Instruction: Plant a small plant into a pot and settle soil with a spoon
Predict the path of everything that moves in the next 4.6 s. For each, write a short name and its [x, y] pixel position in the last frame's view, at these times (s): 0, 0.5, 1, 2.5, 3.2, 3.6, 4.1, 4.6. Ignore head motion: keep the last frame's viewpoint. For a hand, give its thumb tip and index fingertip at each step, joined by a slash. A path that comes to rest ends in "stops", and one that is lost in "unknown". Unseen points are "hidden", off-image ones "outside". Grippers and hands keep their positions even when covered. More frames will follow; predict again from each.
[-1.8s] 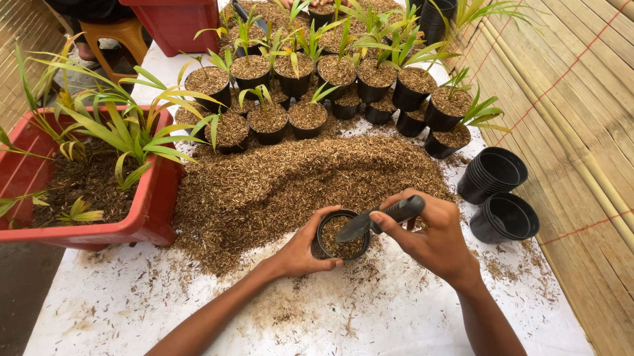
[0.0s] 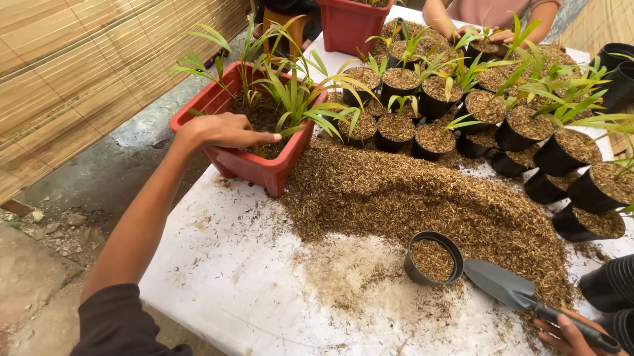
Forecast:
dark gray garden trowel: [525, 299] [525, 301] [525, 303] [516, 293] stops
small green seedling: [243, 141] [245, 134] [262, 121] [472, 220] [467, 229] [468, 227] [466, 225] [463, 222]
left hand: [280, 136]/[238, 137] [276, 124]/[233, 131] [269, 126]/[253, 136] [462, 231]/[485, 199] [457, 243]/[481, 221] [455, 243]/[476, 218] [455, 237]/[470, 213] [452, 231]/[460, 204]

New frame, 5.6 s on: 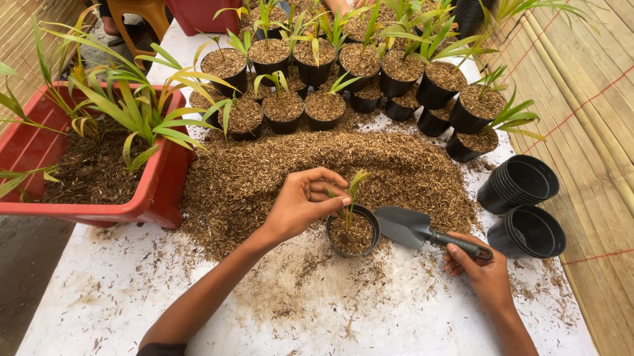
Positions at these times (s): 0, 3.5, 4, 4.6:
small green seedling: [350, 198] [351, 194] [358, 198] [367, 205]
left hand: [348, 202]/[348, 188] [347, 200]/[349, 193] [358, 217]/[364, 205] [349, 230]/[365, 187]

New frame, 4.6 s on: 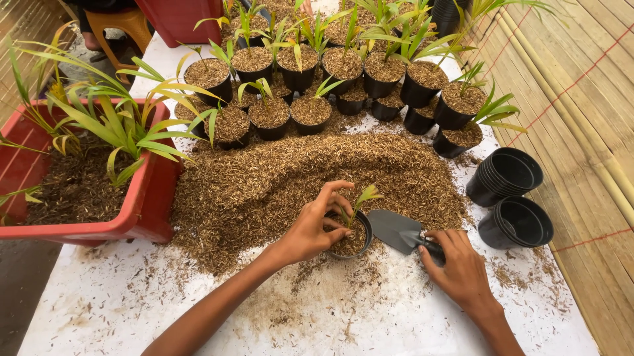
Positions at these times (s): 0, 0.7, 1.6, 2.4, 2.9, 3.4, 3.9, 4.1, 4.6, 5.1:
dark gray garden trowel: [414, 237] [414, 236] [461, 254] [420, 236] [422, 242] [459, 281] [424, 231] [398, 220] [391, 215] [393, 218]
small green seedling: [357, 207] [361, 211] hidden [375, 267] [368, 267] [353, 207] [353, 215] [355, 217] [350, 209] [354, 214]
left hand: [340, 232]/[354, 189] [352, 241]/[359, 224] [434, 266]/[442, 260] [332, 236]/[363, 225] [349, 265]/[354, 259] [346, 230]/[351, 218] [343, 238]/[349, 225] [342, 238]/[348, 226] [343, 234]/[348, 220] [339, 234]/[351, 220]
right hand: [422, 251]/[427, 237] [417, 235]/[419, 228] [362, 216]/[374, 203] [407, 236]/[413, 223] [433, 264]/[434, 251] [478, 302]/[473, 291] [439, 252]/[439, 237] [407, 235]/[413, 222] [410, 219]/[404, 220] [421, 226]/[411, 219]

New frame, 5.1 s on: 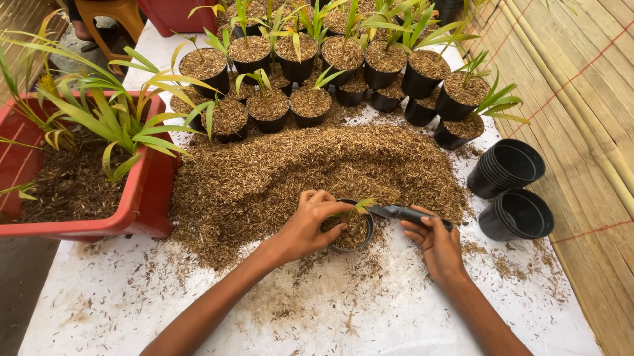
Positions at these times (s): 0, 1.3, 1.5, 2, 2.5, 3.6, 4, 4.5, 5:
dark gray garden trowel: [396, 212] [408, 204] [427, 214] [423, 247] [411, 231] [425, 222] [410, 214] [388, 213] [383, 210]
right hand: [422, 219]/[412, 211] [438, 232]/[434, 216] [471, 214]/[452, 214] [451, 213]/[440, 228] [437, 209]/[429, 221] [456, 205]/[447, 214] [436, 211]/[428, 211] [393, 227]/[391, 212] [388, 226]/[388, 209]

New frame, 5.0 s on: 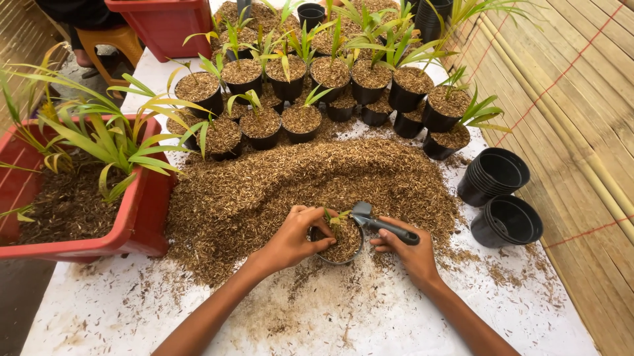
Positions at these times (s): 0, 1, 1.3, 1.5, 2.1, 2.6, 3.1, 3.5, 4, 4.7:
dark gray garden trowel: [369, 220] [392, 224] [390, 226] [388, 228] [386, 235] [382, 239] stops
right hand: [379, 236]/[379, 220] [411, 247]/[412, 228] [408, 249]/[409, 230] [407, 252]/[407, 234] [405, 258]/[405, 242] [400, 263]/[400, 246] stops

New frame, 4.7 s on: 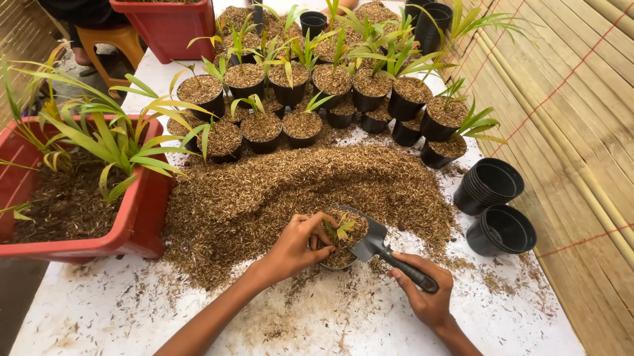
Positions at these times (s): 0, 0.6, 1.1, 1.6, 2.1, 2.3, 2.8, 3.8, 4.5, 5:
dark gray garden trowel: [379, 249] [384, 249] [389, 246] [390, 246] [392, 243] [392, 246] [393, 251] [378, 249] stops
left hand: [331, 252]/[338, 229] [331, 253]/[338, 229] [331, 252]/[340, 225] [333, 252]/[340, 229] [332, 251]/[338, 230] [333, 250]/[337, 232] [331, 251]/[336, 232] [329, 255]/[333, 226] [331, 252]/[334, 228] [333, 248]/[328, 217]
right hand: [396, 273]/[397, 256] [401, 273]/[403, 256] [407, 272]/[410, 257] [405, 272]/[409, 256] [406, 271]/[410, 255] [406, 273]/[410, 257] [408, 278]/[413, 260] [402, 274]/[400, 257] [398, 271]/[398, 250] [397, 271]/[396, 249]

